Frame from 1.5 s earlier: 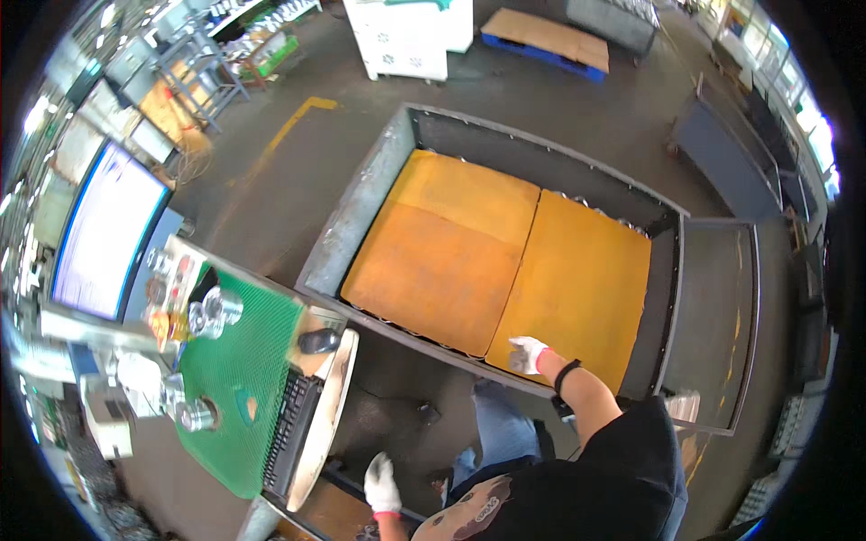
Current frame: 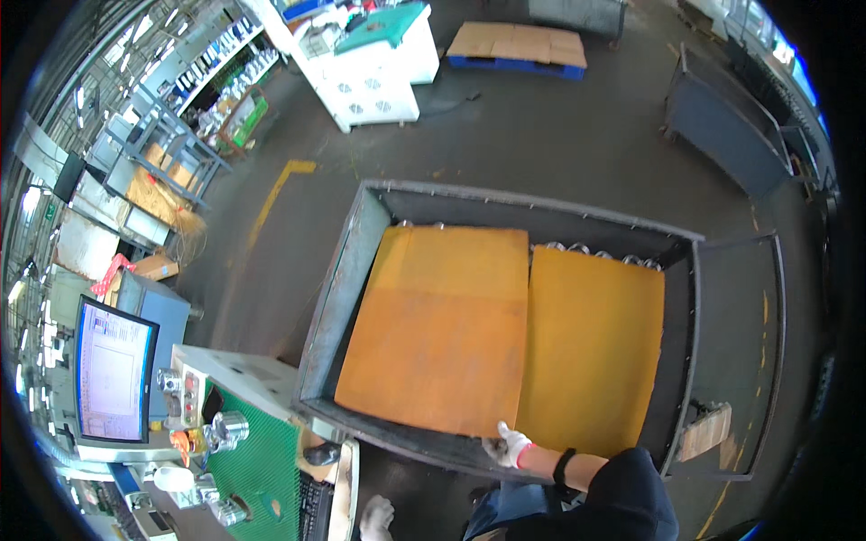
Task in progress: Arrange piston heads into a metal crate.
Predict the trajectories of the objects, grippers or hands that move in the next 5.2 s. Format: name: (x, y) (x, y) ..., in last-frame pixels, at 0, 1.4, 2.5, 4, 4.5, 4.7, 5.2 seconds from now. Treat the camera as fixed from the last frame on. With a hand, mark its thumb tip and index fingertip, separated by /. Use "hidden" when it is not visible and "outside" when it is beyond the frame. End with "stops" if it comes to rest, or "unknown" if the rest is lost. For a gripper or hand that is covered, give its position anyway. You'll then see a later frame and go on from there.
two-tone orange divider sheet: (436, 329) (457, 383) outside outside outside stops
left hand: (374, 503)/(381, 499) outside outside outside outside outside outside
right hand: (501, 423)/(495, 427) (539, 379)/(529, 374) outside outside outside outside outside

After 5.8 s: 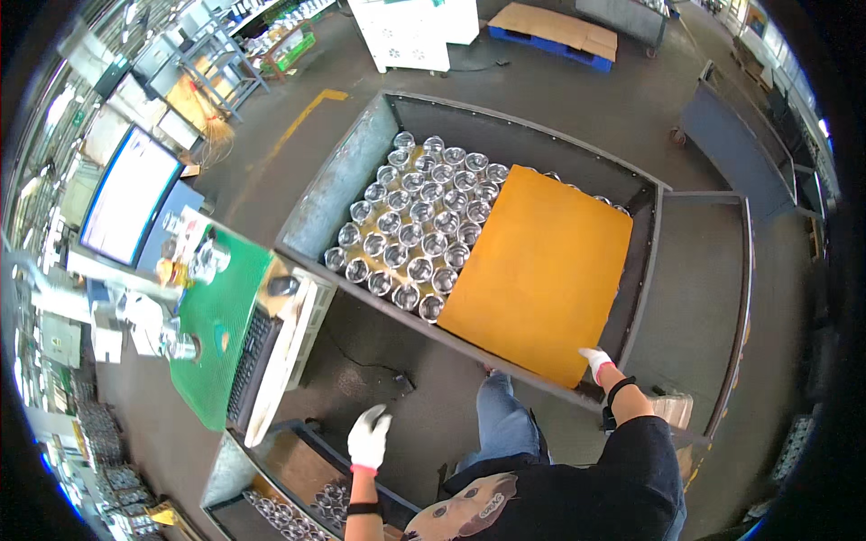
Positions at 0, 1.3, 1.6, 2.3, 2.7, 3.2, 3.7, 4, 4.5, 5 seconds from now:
yellow divider sheet: (539, 275) (526, 251) (527, 265) (322, 464) outside outside outside outside stops
left hand: (381, 425)/(375, 415) (453, 283)/(445, 282) (472, 299)/(460, 297) outside outside outside outside outside (428, 530)/(420, 527) (421, 439)/(414, 431)
right hand: (566, 346)/(571, 338) (591, 375)/(587, 371) (600, 361)/(586, 361) (441, 355)/(428, 361) (307, 477)/(316, 478) outside outside (399, 537)/(396, 529) (514, 410)/(515, 398) (519, 351)/(521, 349)

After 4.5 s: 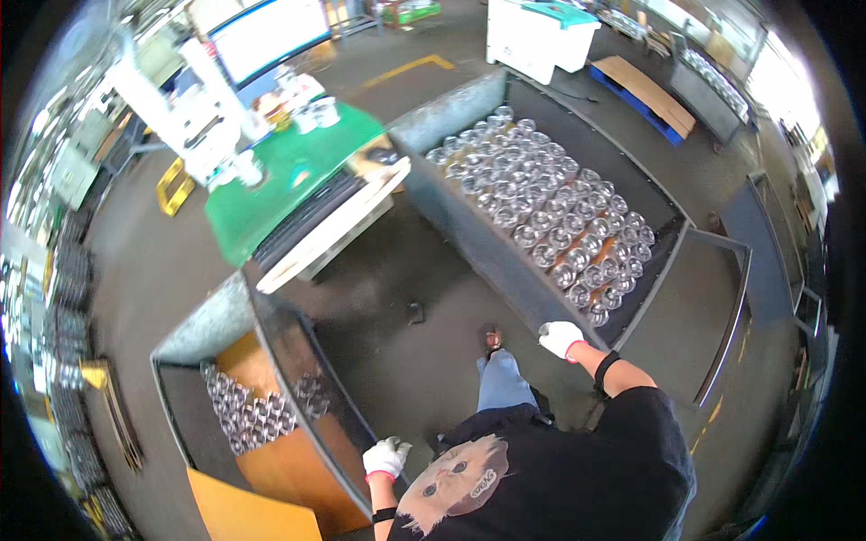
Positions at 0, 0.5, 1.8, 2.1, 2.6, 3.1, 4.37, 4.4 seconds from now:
pair of silver piston heads: hidden (551, 224) (547, 230) (548, 234) (554, 214) (459, 185) (307, 140) (307, 140)
left hand: (408, 443)/(397, 441) (466, 318)/(458, 314) (404, 324)/(401, 337) (408, 310)/(407, 321) (397, 327)/(394, 338) (389, 408)/(395, 419) (353, 246)/(352, 253) (359, 240)/(357, 247)
right hand: (541, 340)/(543, 333) (559, 294)/(558, 297) (531, 254)/(536, 254) (535, 255)/(538, 253) (552, 237)/(556, 232) (470, 203)/(475, 202) (540, 236)/(551, 235) (544, 242)/(557, 240)

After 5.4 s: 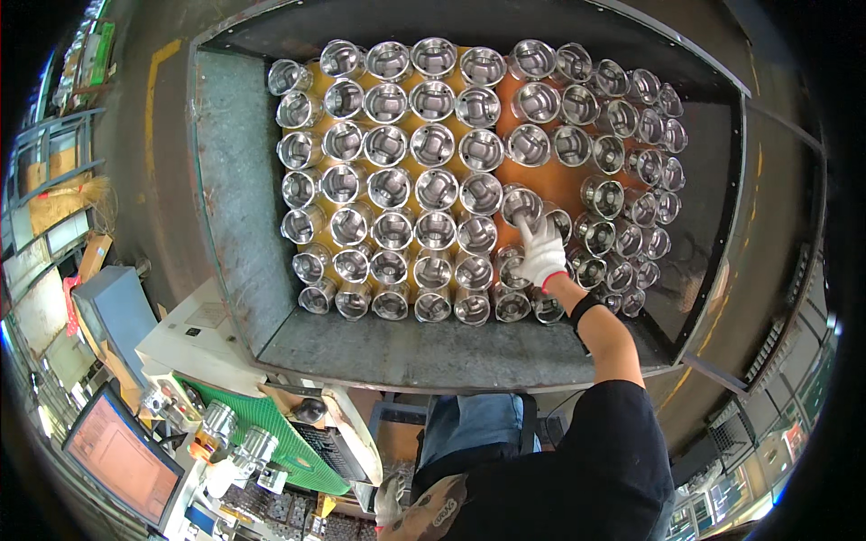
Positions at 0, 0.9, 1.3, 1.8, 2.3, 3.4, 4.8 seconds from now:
bunch of silver piston heads: (530, 227) (564, 219) (496, 317) (311, 471) (298, 466) stops
silver piston head: (273, 479) (273, 479) (273, 479) (273, 479) (273, 479) (273, 479) (414, 500)
silver piston head: hidden hidden hidden hidden hidden (328, 538) (276, 477)
left hand: (393, 479)/(396, 474) (421, 480)/(425, 473) (466, 458)/(474, 451) (439, 476)/(440, 468) (420, 492)/(425, 481) outside/(325, 532) (412, 501)/(411, 490)
right hand: (518, 266)/(524, 213) (575, 214)/(563, 182) (522, 300)/(487, 281) (312, 462)/(305, 463) (303, 452)/(289, 460) outside/(327, 528) (281, 473)/(265, 474)

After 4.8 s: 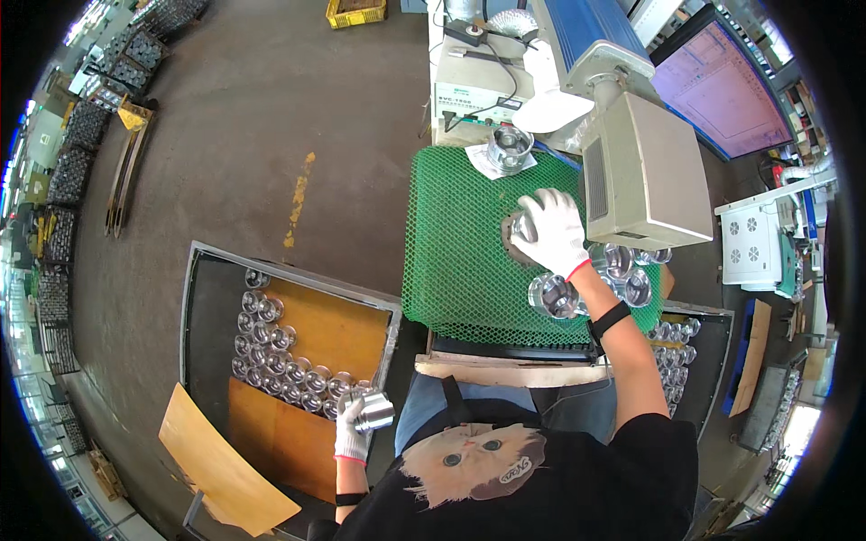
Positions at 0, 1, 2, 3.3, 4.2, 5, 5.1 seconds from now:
silver piston head: (371, 410) (430, 370) (449, 338) (470, 171) stops
silver piston head: (529, 227) (552, 209) stops
left hand: (362, 405)/(357, 389) (432, 361)/(417, 336) (348, 356)/(350, 341) (446, 354)/(445, 346) (518, 402)/(505, 392) (523, 419)/(515, 408) (523, 419)/(515, 407)
right hand: (519, 231)/(527, 200) (490, 378)/(490, 369) (447, 337)/(447, 330) (585, 418)/(586, 413) (606, 406)/(608, 410) (602, 404)/(603, 399) (602, 403)/(603, 399)

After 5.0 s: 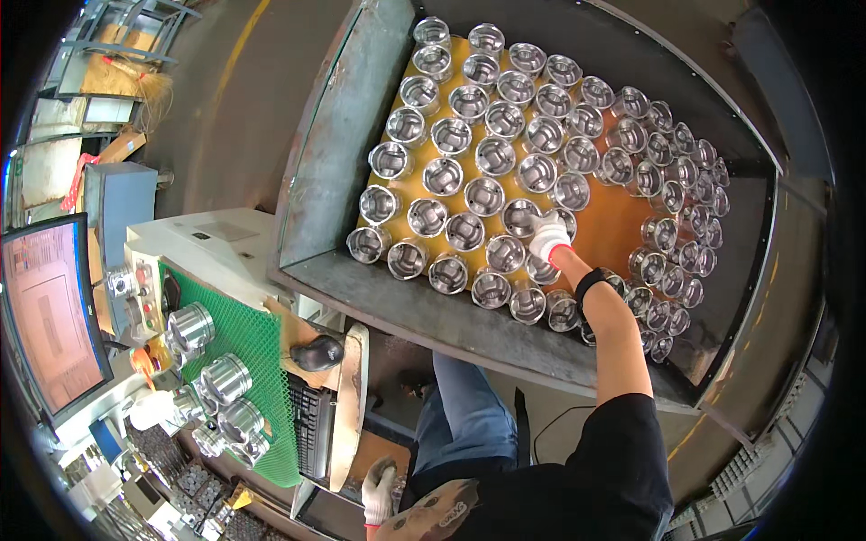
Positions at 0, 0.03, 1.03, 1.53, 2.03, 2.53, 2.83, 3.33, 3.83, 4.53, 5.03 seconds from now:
bunch of silver piston heads: (540, 234) (541, 234) (556, 236) (566, 245) (564, 278) (230, 366) (223, 352) (212, 396) stops
silver piston head: (185, 406) (185, 406) (185, 406) (185, 406) (185, 406) (185, 406) (185, 406) (185, 406) (185, 406) (185, 406) (218, 438)
silver piston head: hidden hidden hidden hidden hidden hidden hidden (301, 292) (294, 525) (274, 490) (230, 423)
left hand: (392, 471)/(388, 460) (391, 471)/(388, 461) (404, 474)/(401, 462) (407, 467)/(402, 458) (396, 467)/(394, 456) (380, 494)/(375, 486) (391, 494)/(388, 488) (355, 497)/(351, 489) (278, 506)/(283, 492) (259, 488)/(269, 479) (220, 436)/(208, 428)
right hand: (530, 236)/(527, 224) (529, 235)/(528, 224) (547, 241)/(550, 228) (568, 245)/(567, 216) (568, 248)/(550, 231) (265, 305)/(244, 297) (253, 301)/(243, 283) (280, 292)/(263, 257) (267, 535)/(264, 520) (260, 488)/(261, 462) (208, 412)/(212, 396)

